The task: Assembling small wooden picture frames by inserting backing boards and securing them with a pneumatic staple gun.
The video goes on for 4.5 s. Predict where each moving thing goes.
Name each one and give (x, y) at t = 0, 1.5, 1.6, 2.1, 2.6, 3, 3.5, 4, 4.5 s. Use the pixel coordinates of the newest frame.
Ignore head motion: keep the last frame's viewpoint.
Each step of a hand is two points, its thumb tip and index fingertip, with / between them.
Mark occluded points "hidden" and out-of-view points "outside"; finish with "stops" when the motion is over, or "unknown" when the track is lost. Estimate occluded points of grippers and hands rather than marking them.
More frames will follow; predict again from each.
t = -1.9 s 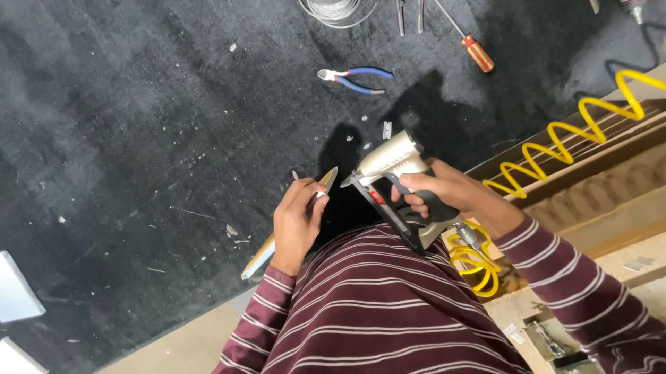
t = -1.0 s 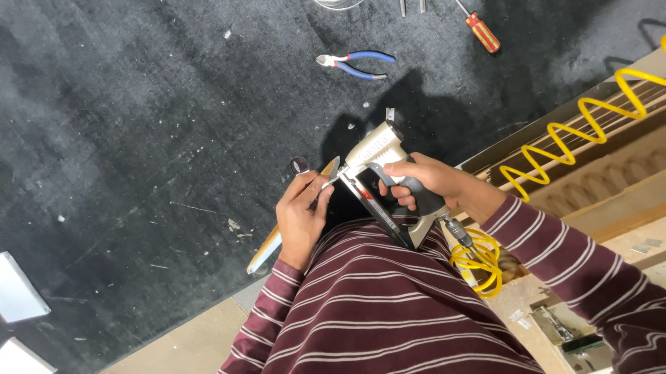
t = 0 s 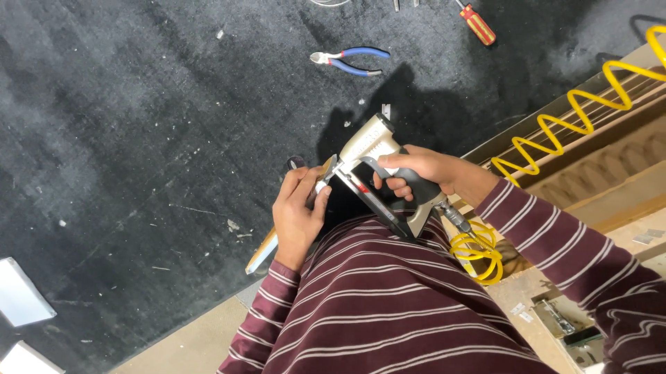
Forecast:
pneumatic staple gun: (382, 164) (440, 100) (440, 100) (440, 100) (440, 100) (440, 100) (440, 100) (440, 77) (401, 185)
light blue canvas frame: (291, 215) (296, 199) (299, 201) (325, 190) (333, 194) (332, 195) (331, 193) (328, 187) (320, 187)
left hand: (330, 185)/(321, 168) (321, 182)/(316, 150) (326, 186)/(322, 154) (343, 186)/(347, 162) (347, 204)/(336, 174) (348, 199)/(343, 186) (347, 197)/(347, 185) (342, 190)/(343, 180) (337, 187)/(336, 174)
right hand: (376, 162)/(382, 187) (396, 104)/(402, 93) (357, 141)/(356, 132) (343, 167)/(339, 166) (344, 179)/(348, 176) (337, 177)/(343, 176) (360, 163)/(358, 139) (433, 113)/(452, 74) (407, 179)/(416, 198)

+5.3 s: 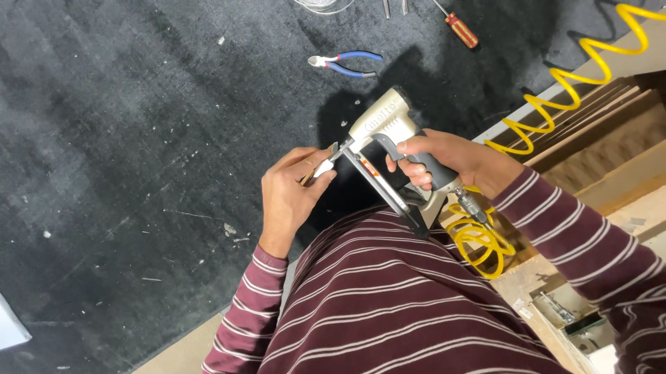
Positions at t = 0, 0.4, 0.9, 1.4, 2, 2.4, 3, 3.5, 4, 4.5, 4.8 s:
pneumatic staple gun: (395, 145) (394, 142) (452, 48) (447, 65) (447, 65) (447, 65) (447, 65) (452, 48) (412, 106) (374, 141) (371, 144)
light blue canvas frame: (317, 171) (316, 171) (305, 168) (280, 183) (280, 194) (272, 203) (273, 204) (275, 196) stops
left hand: (336, 171)/(331, 152) (332, 171)/(326, 149) (276, 196)/(264, 179) (244, 225)/(231, 213) (249, 237)/(244, 221) (312, 161)/(307, 153) (315, 157)/(320, 153) (308, 149)/(312, 153) (316, 150)/(311, 150) stops
right hand: (395, 149)/(393, 168) (392, 150)/(393, 169) (439, 78)/(464, 55) (416, 88)/(420, 70) (316, 150)/(315, 151) (316, 152)/(314, 152) (315, 155)/(319, 151) (422, 88)/(453, 46) (422, 105)/(406, 128) (380, 137)/(370, 165) (377, 138)/(368, 167)

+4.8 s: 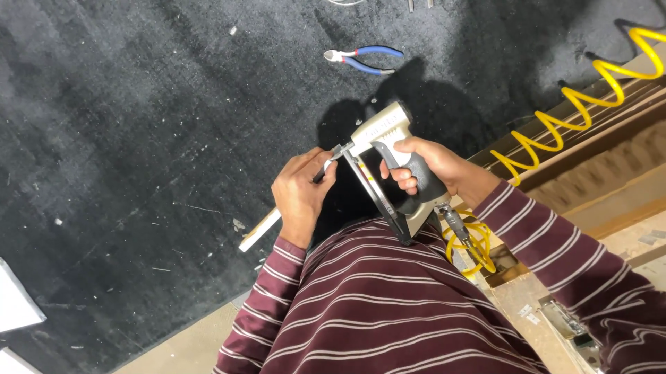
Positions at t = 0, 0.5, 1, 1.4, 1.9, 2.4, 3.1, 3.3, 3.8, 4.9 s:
pneumatic staple gun: (393, 158) (391, 155) (434, 102) (493, 45) (485, 73) (485, 73) (485, 73) (485, 73) (485, 73) (430, 121)
light blue canvas frame: (285, 205) (287, 206) (296, 198) (297, 195) (273, 208) (261, 220) (259, 227) (256, 227) (256, 220) (254, 218)
left hand: (337, 159)/(329, 155) (338, 163)/(328, 147) (318, 193)/(313, 174) (274, 229)/(270, 209) (226, 250)/(243, 223) (227, 259)/(239, 233) (293, 200)/(290, 189) (289, 198)/(283, 186) (288, 187)/(291, 185) (287, 186)/(283, 181)
right hand: (397, 146)/(385, 174) (391, 148)/(388, 174) (436, 113)/(423, 112) (466, 67)/(497, 40) (427, 92)/(423, 83) (291, 190)/(285, 183) (299, 183)/(297, 171) (292, 186)/(296, 171) (352, 129)/(354, 124) (437, 108)/(441, 126)

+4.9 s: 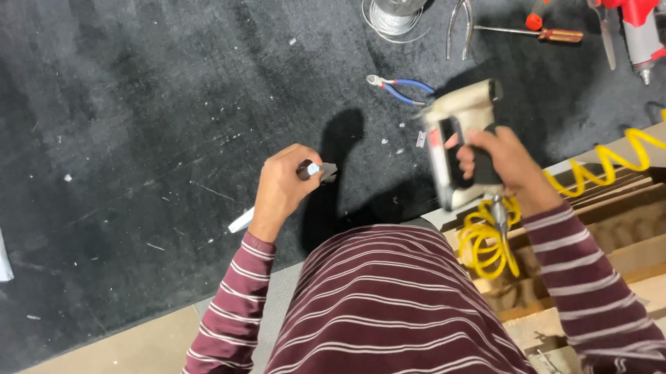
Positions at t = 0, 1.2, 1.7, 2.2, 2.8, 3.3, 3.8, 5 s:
pneumatic staple gun: (463, 135) (376, 168) (374, 166) (442, 133) (521, 104) (496, 127) hidden hidden
light blue canvas frame: (283, 195) (281, 195) (281, 196) (293, 192) (261, 199) (247, 262) (219, 342) outside
left hand: (320, 173)/(318, 167) (322, 174)/(320, 157) (322, 175)/(318, 156) (312, 180)/(312, 163) (223, 199)/(231, 193) (171, 294)/(159, 289) outside unknown
right hand: (464, 133)/(465, 150) (383, 167)/(385, 184) (381, 169)/(376, 187) (436, 136)/(438, 143) (496, 118)/(525, 98) (330, 192)/(319, 176) (229, 297)/(234, 306) outside

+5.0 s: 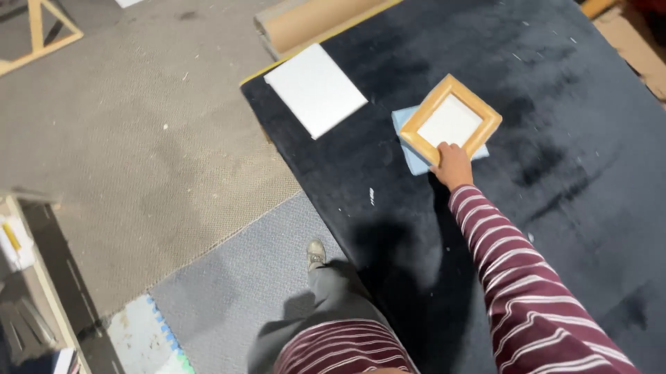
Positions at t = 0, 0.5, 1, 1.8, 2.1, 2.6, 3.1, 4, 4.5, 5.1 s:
light blue canvas frame: (450, 123) hidden hidden hidden hidden hidden hidden (424, 131) stops

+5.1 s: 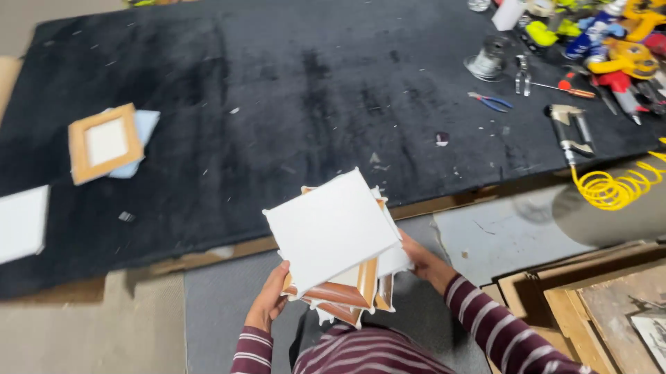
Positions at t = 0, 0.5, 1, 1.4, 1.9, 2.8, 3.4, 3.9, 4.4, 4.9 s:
stack of wooden canvas frames: (346, 275) (336, 160) (324, 145) (362, 138) (416, 103) (420, 61) stops
white canvas frame: (331, 231) (332, 122) (318, 112) (365, 105) (420, 69) (367, 60) (334, 142) (332, 139) (353, 125) (355, 125)
left hand: (289, 260)/(304, 263) (301, 123)/(302, 137) (297, 103)/(288, 116) (338, 90)/(326, 102) (396, 56)/(375, 73) (341, 74)/(342, 62) (276, 143)/(264, 143) (379, 123)/(381, 122) (374, 135)/(380, 136) (375, 137)/(380, 136)
right hand: (381, 235)/(382, 225) (365, 143)/(372, 144) (353, 141)/(357, 146) (402, 143)/(404, 146) (448, 103)/(448, 107) (419, 71)/(423, 70) (379, 133)/(380, 136) (371, 143)/(370, 145) (473, 178)/(470, 196) (482, 173)/(485, 190)

